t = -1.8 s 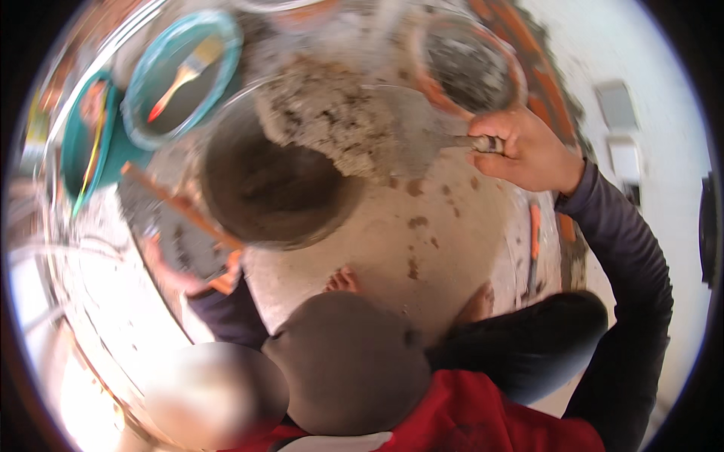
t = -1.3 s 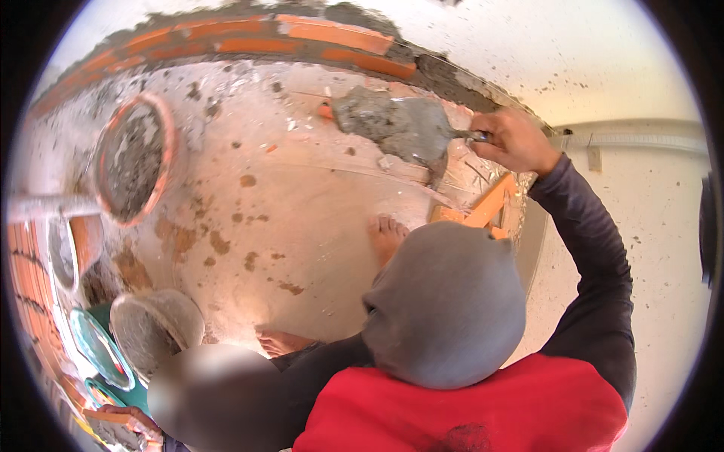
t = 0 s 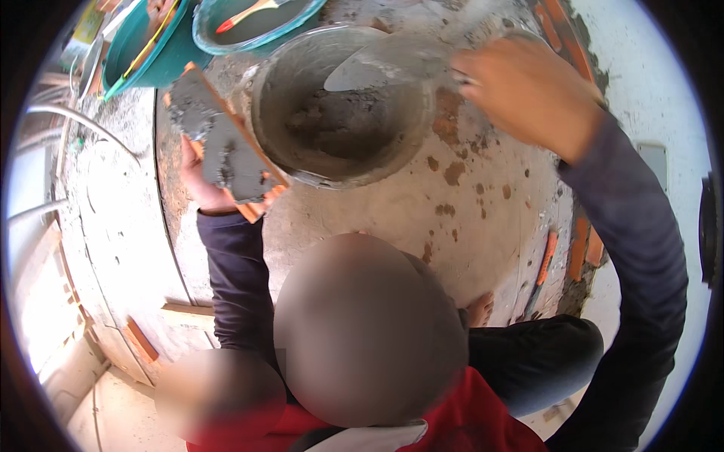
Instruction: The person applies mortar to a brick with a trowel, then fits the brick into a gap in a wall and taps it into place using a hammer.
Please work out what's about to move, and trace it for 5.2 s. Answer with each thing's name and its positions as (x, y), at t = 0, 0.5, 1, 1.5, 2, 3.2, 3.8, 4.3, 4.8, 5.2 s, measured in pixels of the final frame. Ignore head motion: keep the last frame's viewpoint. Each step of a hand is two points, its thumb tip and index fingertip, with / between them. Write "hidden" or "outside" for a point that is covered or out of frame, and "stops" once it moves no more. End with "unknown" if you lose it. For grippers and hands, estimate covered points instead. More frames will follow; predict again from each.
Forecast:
orange brick coated with mortar: (224, 141) (246, 142) (236, 139) (197, 56) outside outside (498, 11) (509, 14) outside (250, 13)
steel trowel with wooden handle: (390, 64) (355, 118) (400, 112) (567, 277) (548, 333) (558, 333) (553, 349) (554, 313) (554, 342) (574, 282)
left hand: (183, 141)/(218, 110) (204, 135)/(229, 107) (195, 143)/(226, 111) (239, 38)/(264, 18) outside outside outside/(530, 4) outside/(532, 5) outside outside
right hand: (476, 83)/(465, 60) (393, 123)/(397, 119) (470, 144)/(469, 124) (565, 317)/(570, 313) (557, 366)/(556, 370) (548, 341)/(552, 340) (545, 352)/(549, 352) (539, 339)/(541, 337) (541, 352)/(545, 353) (561, 325)/(564, 321)

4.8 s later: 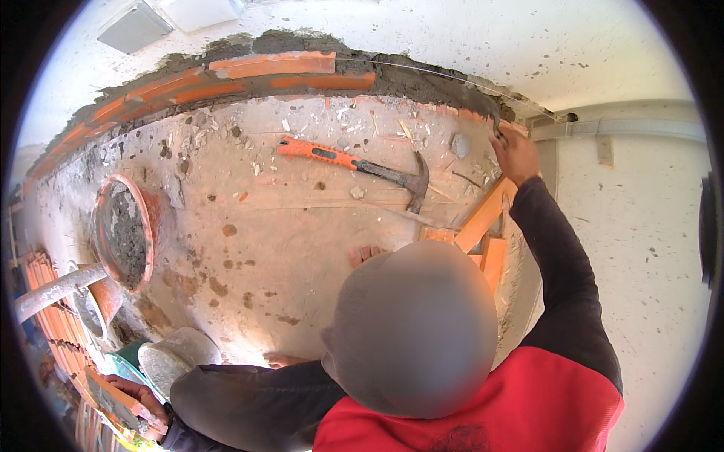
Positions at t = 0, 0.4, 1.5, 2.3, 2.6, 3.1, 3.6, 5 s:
orange brick coated with mortar: (118, 405) (154, 433) (209, 415) (202, 414) (208, 416) (168, 451) (85, 393) (416, 126)
steel trowel with wooden handle: (489, 111) (346, 122) (182, 366) (195, 350) (181, 346) (302, 144) (474, 197) (458, 177)
left hand: (107, 402)/(98, 382) (144, 442)/(130, 421) (210, 427)/(195, 413) (203, 427)/(189, 416) (209, 431)/(193, 414) (151, 433)/(137, 409) (69, 391)/(57, 346) (392, 128)/(407, 117)
right hand: (495, 139)/(502, 128) (409, 169)/(410, 150) (167, 383)/(164, 377) (171, 360)/(168, 351) (165, 358)/(157, 341) (374, 179)/(384, 150) (547, 205)/(551, 205) (475, 178)/(468, 161)

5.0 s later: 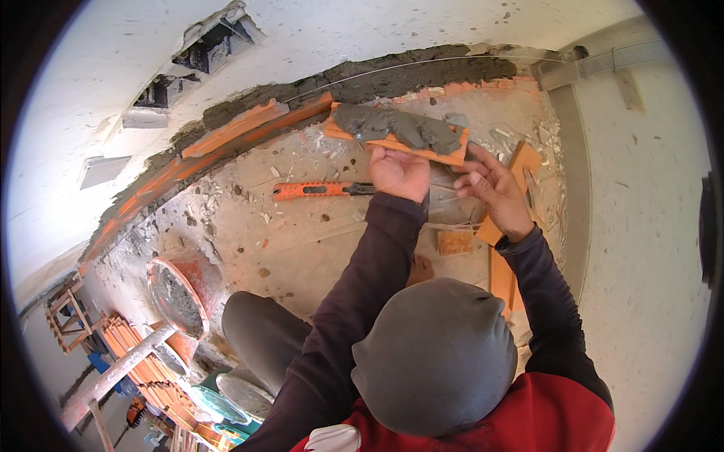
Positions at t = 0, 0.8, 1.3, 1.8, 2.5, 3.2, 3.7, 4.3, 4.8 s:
orange brick coated with mortar: (398, 130) (408, 94) (409, 89) (408, 89) (402, 82) stops
claw hammer with orange handle: (345, 189) (345, 189) (345, 189) (345, 189) (345, 189) (345, 189) (345, 189) (345, 189) (459, 192)
left hand: (377, 139)/(388, 121) (385, 109)/(398, 95) (345, 106)/(358, 100) (342, 103)/(351, 105) (343, 86)/(365, 93) (356, 83)/(376, 89) (358, 83)/(380, 87) (360, 79)/(382, 89) (356, 82)/(373, 88)
right hand: (475, 173)/(469, 150) (478, 91)/(470, 88) (475, 79)/(467, 81) (474, 78)/(468, 82) (465, 65)/(463, 73) (465, 71)/(465, 79) (513, 206)/(517, 181) (407, 204)/(404, 194) (497, 253)/(493, 228)

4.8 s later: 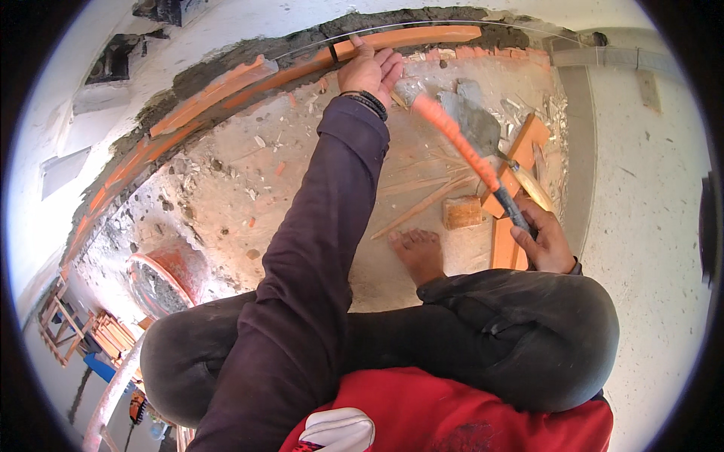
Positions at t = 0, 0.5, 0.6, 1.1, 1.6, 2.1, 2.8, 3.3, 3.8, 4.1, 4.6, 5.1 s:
orange brick coated with mortar: (407, 37) (410, 37) (409, 36) (411, 39) (412, 35) (410, 36) (410, 36) (423, 33) (420, 36) (426, 35) (419, 33) (434, 32)
claw hammer with orange handle: (481, 167) (462, 126) (452, 125) (452, 122) (462, 130) (464, 170) (487, 89) (291, 36) (289, 28) (306, 26) (298, 24) (321, 19)
left hand: (357, 37)/(375, 45) (357, 37)/(381, 42) (355, 37)/(379, 41) (354, 37)/(381, 41) (358, 37)/(380, 43) (363, 47)/(368, 57) (390, 61)/(390, 63) (432, 35)/(438, 44) (425, 28)/(434, 37) (434, 25)/(432, 35) (427, 23)/(427, 36) (423, 28)/(438, 38)
right hand: (511, 230)/(507, 203) (476, 176)/(482, 150) (474, 173)/(479, 147) (472, 165)/(475, 141) (477, 179)/(476, 160) (515, 227)/(496, 184) (624, 98)/(621, 56) outside outside outside outside outside

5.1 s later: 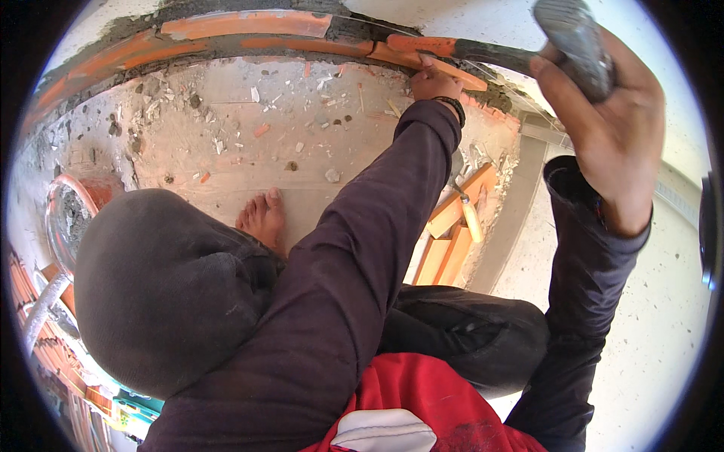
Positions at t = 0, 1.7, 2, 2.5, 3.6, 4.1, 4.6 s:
orange brick coated with mortar: (430, 64) (413, 59) stops
claw hammer with orange handle: (481, 52) (515, 74) (493, 69) (543, 98) (544, 94) (543, 99) (538, 190)
left hand: (425, 58)/(429, 70) (444, 77)/(403, 54) (443, 70)/(411, 67) (407, 56)/(409, 68) (383, 46)/(396, 57) (386, 46)/(397, 59) (365, 48)/(371, 62)
right hand: (533, 67)/(539, 51) (557, 72)/(563, 62) (540, 71)/(543, 66) (592, 109)/(596, 98) (579, 93)/(590, 101) (573, 89)/(586, 97) (558, 193)/(558, 190)

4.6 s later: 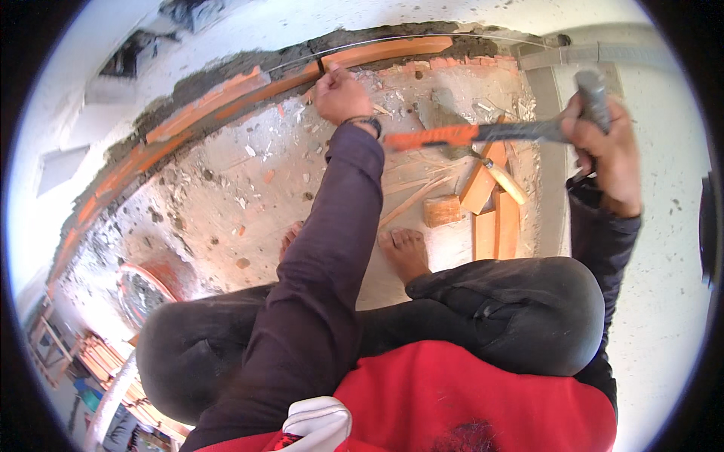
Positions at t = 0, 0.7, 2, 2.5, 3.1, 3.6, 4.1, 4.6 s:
steel trowel with wooden handle: (455, 140) (455, 140) (408, 121) (332, 157) (214, 172) (175, 264) (270, 146) (348, 110)
claw hammer with orange handle: (492, 132) (342, 197) (314, 200) stops
gray mortar bucket: hidden hidden hidden (245, 405) (245, 405) (238, 391) (193, 425) (168, 327)
left hand: (337, 62)/(351, 70) (371, 105)/(355, 109) (301, 336)/(304, 328) (246, 339)/(263, 338) (298, 404)/(294, 391) (260, 421)/(252, 412) outside (138, 401)/(130, 374)
right hand: (572, 126)/(573, 123) (386, 182)/(394, 177) (451, 169)/(451, 155) (389, 183)/(389, 168) (268, 195)/(269, 181) (195, 285)/(183, 273) (328, 200)/(321, 165) (388, 184)/(391, 159)

